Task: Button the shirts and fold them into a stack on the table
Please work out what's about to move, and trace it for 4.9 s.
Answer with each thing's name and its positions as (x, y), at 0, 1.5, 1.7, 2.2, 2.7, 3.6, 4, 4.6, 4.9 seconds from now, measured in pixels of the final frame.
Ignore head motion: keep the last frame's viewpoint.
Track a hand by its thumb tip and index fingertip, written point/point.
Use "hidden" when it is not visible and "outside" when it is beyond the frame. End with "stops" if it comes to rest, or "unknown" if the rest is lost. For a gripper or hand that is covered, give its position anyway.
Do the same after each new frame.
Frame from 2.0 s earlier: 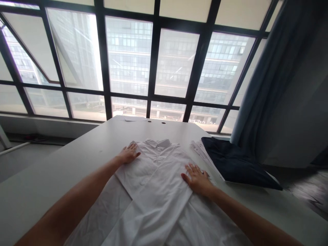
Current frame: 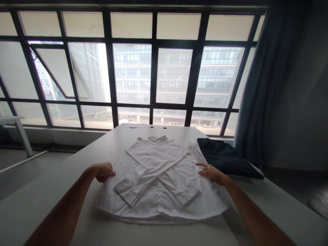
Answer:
white button-up shirt: (159, 179) (168, 183) (161, 183) (160, 180) (162, 191) (160, 178) (161, 182) (162, 186) (163, 194)
left hand: (119, 176)/(110, 177) (152, 185)/(155, 174) (152, 184)/(155, 173) (154, 188)/(156, 174) (156, 195)/(160, 190) (158, 148)/(157, 145) (177, 156)/(174, 150) (164, 152)/(166, 149) (141, 167)/(146, 164)
right hand: (199, 172)/(196, 165) (191, 170)/(187, 165) (173, 173)/(169, 169) (163, 180)/(161, 167) (165, 194)/(163, 184) (160, 203)/(151, 184) (159, 205)/(152, 184) (178, 174)/(172, 169) (191, 175)/(183, 167)

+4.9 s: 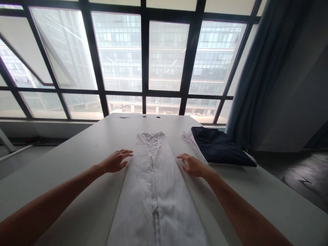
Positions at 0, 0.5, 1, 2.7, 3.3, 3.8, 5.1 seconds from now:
white button-up shirt: (154, 188) (153, 185) (153, 162) (157, 169) (156, 169) (157, 170) (154, 170)
left hand: (129, 162)/(135, 157) (126, 203)/(142, 186) (133, 158)/(135, 172) unknown
right hand: (184, 167)/(175, 158) (179, 199)/(168, 183) (170, 158)/(173, 167) (179, 172)/(183, 170) (171, 154)/(173, 148) (171, 146)/(171, 144) (159, 150)/(163, 146)

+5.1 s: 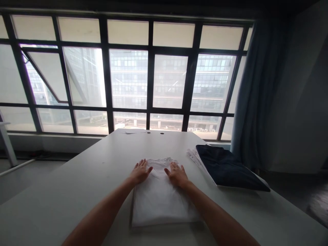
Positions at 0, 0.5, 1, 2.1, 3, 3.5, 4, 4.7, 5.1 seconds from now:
white button-up shirt: (161, 191) (163, 189) hidden (230, 166) (230, 166) (233, 166) (209, 160) (152, 189) (154, 206)
left hand: (152, 168)/(148, 162) (154, 189)/(152, 178) (150, 190)/(151, 186) (153, 174)/(149, 165) (152, 176)/(148, 169) (155, 191)/(151, 178) (149, 178)/(150, 174) (149, 185)/(144, 172) unknown
right hand: (165, 169)/(169, 164) (176, 175)/(184, 172) unknown

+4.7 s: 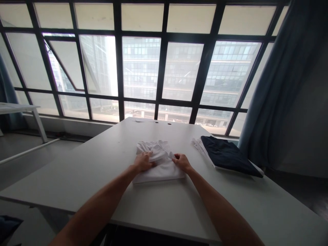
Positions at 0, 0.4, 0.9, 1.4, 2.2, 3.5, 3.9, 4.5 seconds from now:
white button-up shirt: (159, 163) (160, 173) (162, 193) (161, 188) (159, 176) (160, 184) (159, 180) (161, 184)

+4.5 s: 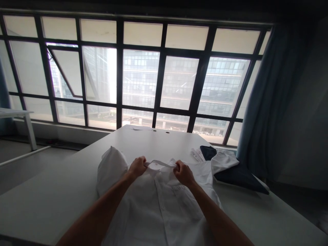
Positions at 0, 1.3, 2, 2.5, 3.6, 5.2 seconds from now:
white button-up shirt: (160, 204) (159, 217) (161, 221) (161, 217) (166, 223) hidden
left hand: (145, 166)/(146, 165) (150, 166)/(151, 164) (160, 177)/(161, 179) (151, 167)/(151, 167) (167, 197)/(163, 194) unknown
right hand: (175, 169)/(175, 168) (155, 182)/(158, 183) (163, 177)/(163, 179) (170, 170)/(172, 176) (165, 190)/(169, 193) (181, 177)/(181, 167)

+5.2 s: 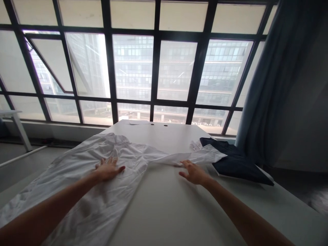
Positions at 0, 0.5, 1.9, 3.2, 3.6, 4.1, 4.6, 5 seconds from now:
white button-up shirt: hidden (103, 163) (81, 174) stops
navy button-up shirt: (238, 164) (238, 164) (177, 178) (172, 207) (170, 214) (169, 210) (172, 215) (172, 214)
right hand: (180, 173)/(179, 162) (186, 161)/(189, 154) (174, 169)/(177, 169) (207, 150)/(198, 156) (175, 201)/(169, 188) (208, 163)/(207, 163) (160, 180)/(167, 182) (164, 178)/(164, 182)

